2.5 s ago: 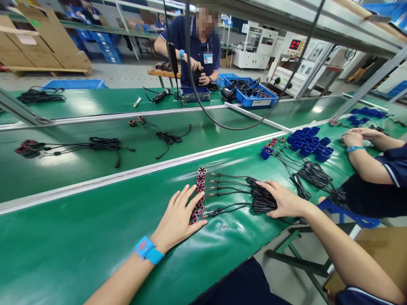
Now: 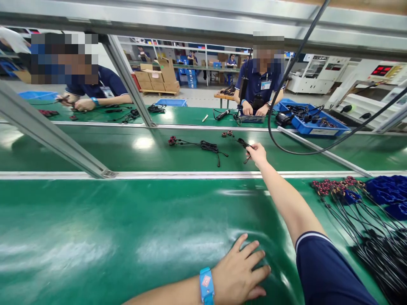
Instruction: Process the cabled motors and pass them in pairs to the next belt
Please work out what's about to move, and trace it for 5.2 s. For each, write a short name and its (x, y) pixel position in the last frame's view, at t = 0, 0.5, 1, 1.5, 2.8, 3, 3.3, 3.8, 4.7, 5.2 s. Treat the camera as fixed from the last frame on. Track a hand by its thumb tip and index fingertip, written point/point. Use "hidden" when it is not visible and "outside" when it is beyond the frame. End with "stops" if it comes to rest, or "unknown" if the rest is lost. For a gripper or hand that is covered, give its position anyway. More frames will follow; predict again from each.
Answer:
copper-wound motor with black cable: (225, 135) (252, 152) (260, 161) (267, 167) (224, 215) (230, 229) stops
copper-wound motor with black cable: (230, 133) (257, 153) (264, 161) (269, 166) (225, 205) (232, 217) stops
red-wound motor with black cable: (172, 142) (172, 142) (172, 142) (172, 142) (172, 142) (172, 142) (172, 142) (217, 142) (222, 176) (219, 191)
red-wound motor with black cable: (173, 139) (173, 139) (173, 139) (173, 139) (173, 139) (173, 139) (173, 139) (217, 139) (222, 171) (217, 184)
left hand: (267, 298)/(270, 269) (256, 231)/(258, 213) (261, 167)/(266, 165) (252, 173)/(255, 171) (222, 213)/(224, 210) (229, 225)/(230, 220) (231, 221)/(229, 215) (217, 150)/(215, 142) (223, 182)/(217, 178) (216, 198)/(217, 196)
right hand: (248, 149)/(250, 147) (286, 180)/(284, 176) (326, 218)/(318, 210) (341, 220)/(333, 213) (309, 235)/(306, 228) (318, 236)/(315, 229) (312, 219)/(307, 209) (271, 229)/(267, 223) (265, 195)/(262, 192) (259, 165)/(255, 162)

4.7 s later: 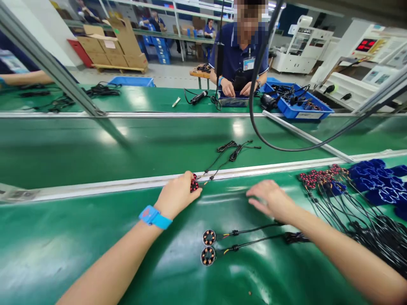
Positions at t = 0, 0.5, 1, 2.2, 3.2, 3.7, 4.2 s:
copper-wound motor with black cable: (208, 256) (208, 256) (208, 256) (215, 289) (213, 294) stops
copper-wound motor with black cable: (209, 237) (209, 237) (209, 237) (209, 237) (213, 253) (214, 264) (213, 265)
red-wound motor with black cable: (193, 186) (193, 204) (217, 215) (217, 218) (217, 218) (217, 218) (216, 224)
red-wound motor with black cable: (193, 178) (190, 193) (220, 203) stops
left hand: (199, 188)/(191, 183) (189, 211)/(192, 207) (218, 220)/(216, 217) (219, 294)/(218, 282) (214, 262)/(215, 256) (216, 267)/(216, 260) (219, 231)/(216, 227)
right hand: (251, 200)/(247, 196) (243, 159)/(239, 156) (303, 200)/(294, 188) (228, 278)/(222, 271) (225, 248)/(225, 250) (231, 247)/(224, 241) (228, 229)/(221, 217)

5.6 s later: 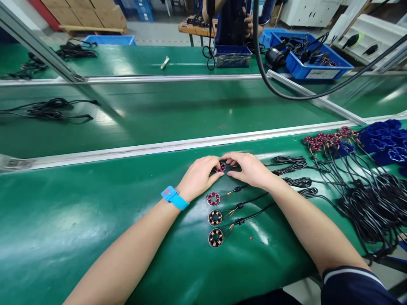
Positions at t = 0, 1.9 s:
red-wound motor with black cable: (220, 167) (211, 187)
left hand: (222, 173)/(220, 170) (215, 198)/(211, 192)
right hand: (230, 173)/(222, 160) (294, 173)/(297, 169)

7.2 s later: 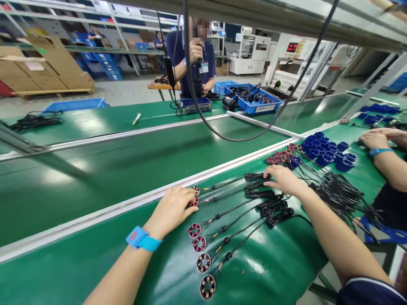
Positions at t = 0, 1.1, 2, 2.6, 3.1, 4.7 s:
red-wound motor with black cable: (193, 202) (195, 213) (193, 218) stops
copper-wound motor with black cable: (195, 191) (193, 191) (185, 194) (187, 199) (182, 202) (154, 245)
left hand: (197, 204)/(194, 202) (200, 218)/(195, 216) (186, 197)/(188, 186) (191, 204)/(189, 203) (193, 202)/(192, 203) unknown
right hand: (264, 180)/(265, 177) (202, 204)/(198, 203) (195, 184)/(197, 193) (194, 191)/(197, 194) (202, 197)/(195, 192) unknown

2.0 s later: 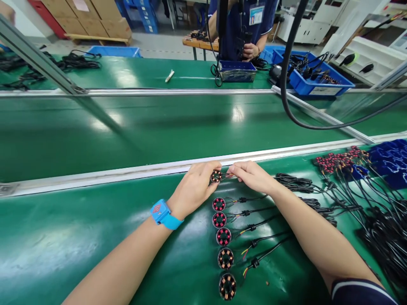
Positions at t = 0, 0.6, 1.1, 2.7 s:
copper-wound motor with black cable: (216, 177) (216, 182) (211, 185) (191, 251)
left hand: (215, 179)/(221, 169) (219, 188)/(218, 187) (221, 187)/(220, 188) unknown
right hand: (228, 168)/(227, 178) (226, 176)/(226, 179) (231, 185)/(224, 176) unknown

